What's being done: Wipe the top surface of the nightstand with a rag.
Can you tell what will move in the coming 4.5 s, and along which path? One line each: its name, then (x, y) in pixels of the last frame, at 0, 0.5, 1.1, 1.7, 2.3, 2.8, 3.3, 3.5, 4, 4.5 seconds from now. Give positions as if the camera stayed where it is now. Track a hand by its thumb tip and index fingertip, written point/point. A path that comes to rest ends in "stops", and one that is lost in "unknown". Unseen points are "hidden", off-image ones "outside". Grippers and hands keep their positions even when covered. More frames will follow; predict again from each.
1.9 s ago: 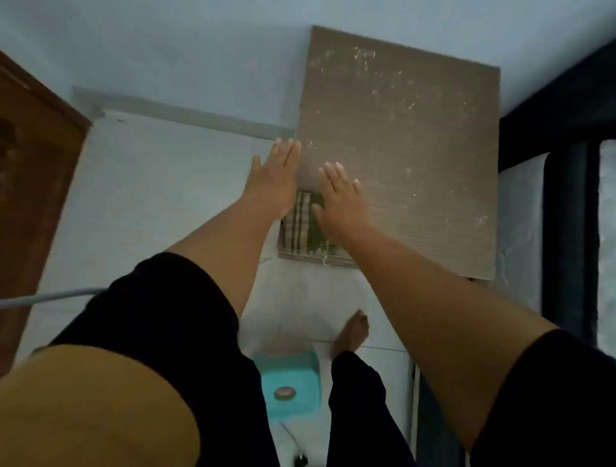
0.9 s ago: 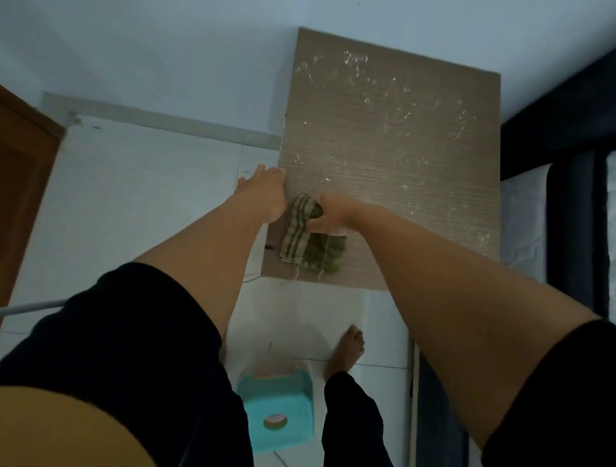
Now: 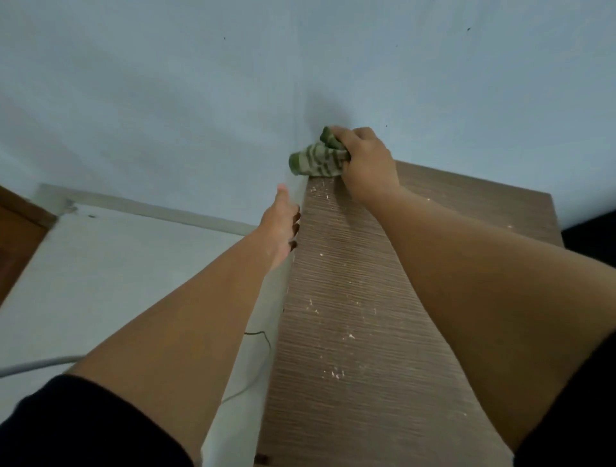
green striped rag: (321, 156) (305, 167) (298, 229) (286, 379) outside outside (416, 210) (401, 173) (364, 149) (363, 171)
left hand: (287, 185)/(303, 211) (282, 186)/(308, 210) (255, 225)/(286, 256) (225, 317)/(280, 351) (247, 393)/(278, 411) (270, 317)/(281, 333) (347, 218)/(328, 227) (358, 226)/(344, 211) (332, 225)/(344, 187) (331, 229)/(340, 187)
right hand: (351, 155)/(333, 124) (328, 166)/(315, 149) (323, 227)/(311, 210) (308, 370)/(287, 341) outside (376, 441)/(351, 409) (438, 206)/(417, 187) (421, 175)/(406, 164) (374, 156)/(381, 153) (375, 175)/(371, 162)

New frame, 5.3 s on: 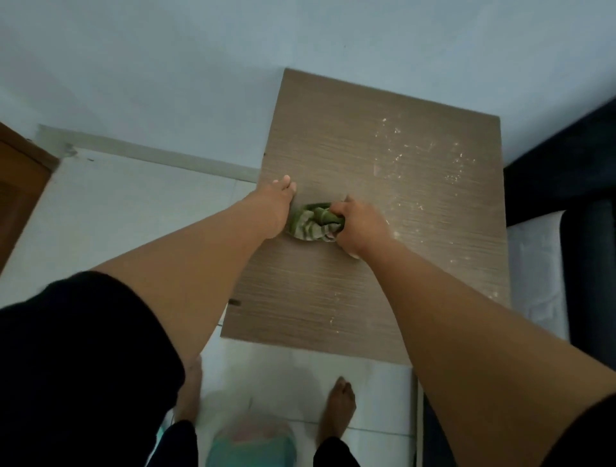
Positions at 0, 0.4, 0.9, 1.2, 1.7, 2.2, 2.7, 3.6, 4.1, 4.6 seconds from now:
green striped rag: (319, 222) (306, 305) (297, 362) (316, 365) (384, 179) (394, 98) (375, 93) (366, 166) (356, 249) (345, 351)
left hand: (274, 211)/(291, 174) (276, 249)/(294, 213) (275, 269)/(301, 234) (284, 274)/(285, 256) (323, 198)/(323, 179) (336, 162)/(348, 128) (338, 161)/(348, 117) (336, 187)/(341, 149) (321, 234)/(340, 195) (329, 303)/(339, 243)
right hand: (329, 226)/(328, 217) (320, 306)/(314, 292) (320, 359)/(309, 346) (323, 371)/(317, 349) (408, 181)/(396, 180) (419, 103)/(412, 95) (399, 103)/(393, 83) (379, 172)/(374, 159) (366, 253)/(361, 237) (364, 349)/(349, 331)

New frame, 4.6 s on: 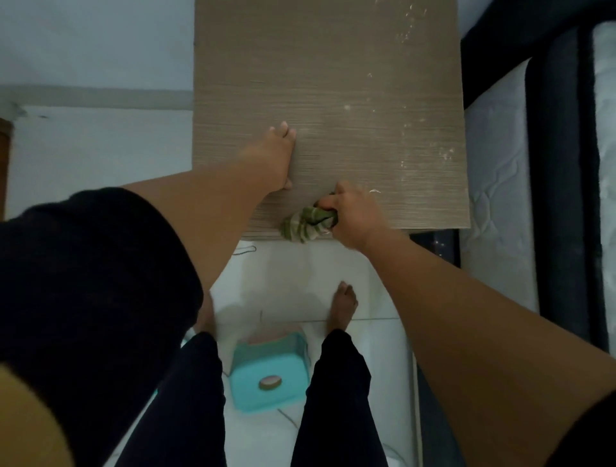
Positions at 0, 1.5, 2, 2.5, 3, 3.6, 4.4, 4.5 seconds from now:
green striped rag: (310, 223) outside outside outside (355, 80) (358, 188) (389, 171) (399, 129)
left hand: (288, 183)/(288, 124) (329, 49)/outside (326, 52)/outside (326, 51)/outside (317, 83)/(325, 33) (324, 142)/(336, 94) (335, 136)/(335, 114) (341, 124)/(337, 104)
right hand: (325, 218)/(312, 207) outside outside outside (375, 76)/(366, 60) (378, 181)/(369, 167) (416, 167)/(406, 164) (429, 117)/(418, 114)

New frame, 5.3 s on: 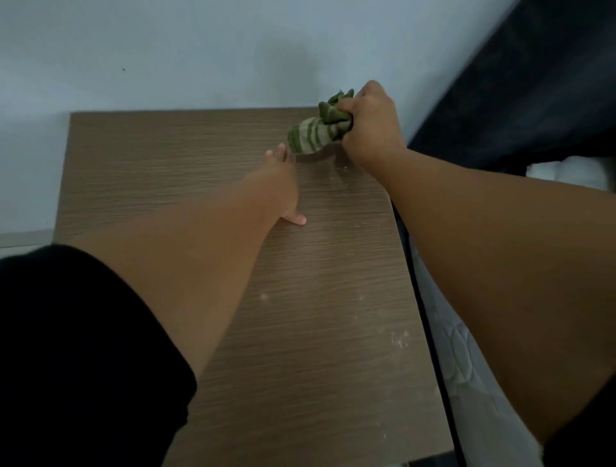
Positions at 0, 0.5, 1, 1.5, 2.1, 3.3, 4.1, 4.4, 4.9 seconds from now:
green striped rag: (321, 127) (305, 118) (307, 140) (325, 218) (354, 375) (357, 191) (333, 115) (341, 142) (368, 263)
left hand: (302, 221)/(287, 147) (299, 224)/(284, 143) (299, 220)/(280, 152) (292, 234)/(272, 179) (310, 331)/(298, 258) (326, 246)/(309, 194) (325, 227)/(308, 149) (325, 223)/(307, 149) (319, 249)/(307, 189)
right hand: (347, 121)/(338, 108) (327, 112)/(315, 102) (329, 141)/(324, 134) (351, 218)/(340, 212) (383, 375)/(367, 349) (391, 191)/(375, 172) (366, 116)/(351, 107) (371, 143)/(356, 143) (402, 262)/(387, 247)

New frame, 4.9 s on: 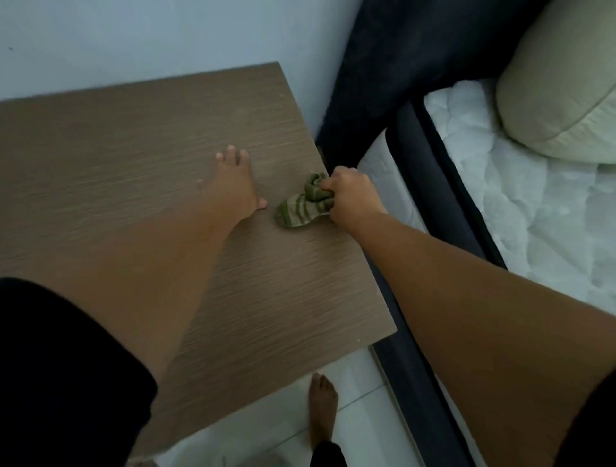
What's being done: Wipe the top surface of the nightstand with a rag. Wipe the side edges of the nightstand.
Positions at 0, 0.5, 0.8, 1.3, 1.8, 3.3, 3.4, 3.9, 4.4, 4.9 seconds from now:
green striped rag: (306, 204) (346, 313) (349, 382) (440, 342) (423, 315) (324, 377) (302, 385) (170, 451) outside outside
left hand: (261, 202)/(238, 149) (278, 284)/(262, 213) (278, 321)/(274, 243) (343, 311)/(350, 271) (379, 299)/(378, 273) (212, 376)/(217, 333) (197, 385)/(200, 339) (72, 448)/(68, 397) outside/(28, 462) outside/(72, 460)
right hand: (333, 196)/(320, 187) (382, 316)/(365, 298) (380, 391)/(365, 384) (451, 359)/(443, 342) (420, 318)/(422, 301) (326, 392)/(334, 369) (310, 400)/(316, 378) (193, 456)/(188, 444) outside outside

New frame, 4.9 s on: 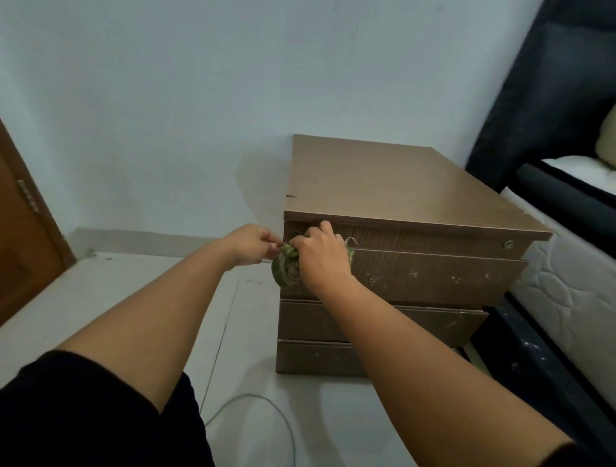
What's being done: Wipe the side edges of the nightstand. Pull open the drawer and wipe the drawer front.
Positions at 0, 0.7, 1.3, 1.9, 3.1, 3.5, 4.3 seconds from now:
green striped rag: (288, 266) (310, 229) (293, 236) (308, 244) (524, 256) (551, 261) (550, 266)
brown wooden drawer: (397, 278) (411, 284) (408, 287) (412, 290) (420, 293) (422, 288) (415, 283)
left hand: (276, 246)/(282, 246) (276, 262)/(283, 255) (283, 258)/(284, 255) (300, 259)/(296, 257) (404, 263)/(405, 259) (428, 258)/(426, 255) (424, 264)/(455, 207)
right hand: (298, 253)/(292, 235) (338, 232)/(314, 206) (288, 245)/(296, 234) (309, 251)/(313, 245) (529, 266)/(526, 257) (556, 268)/(554, 262) (556, 268)/(550, 264)

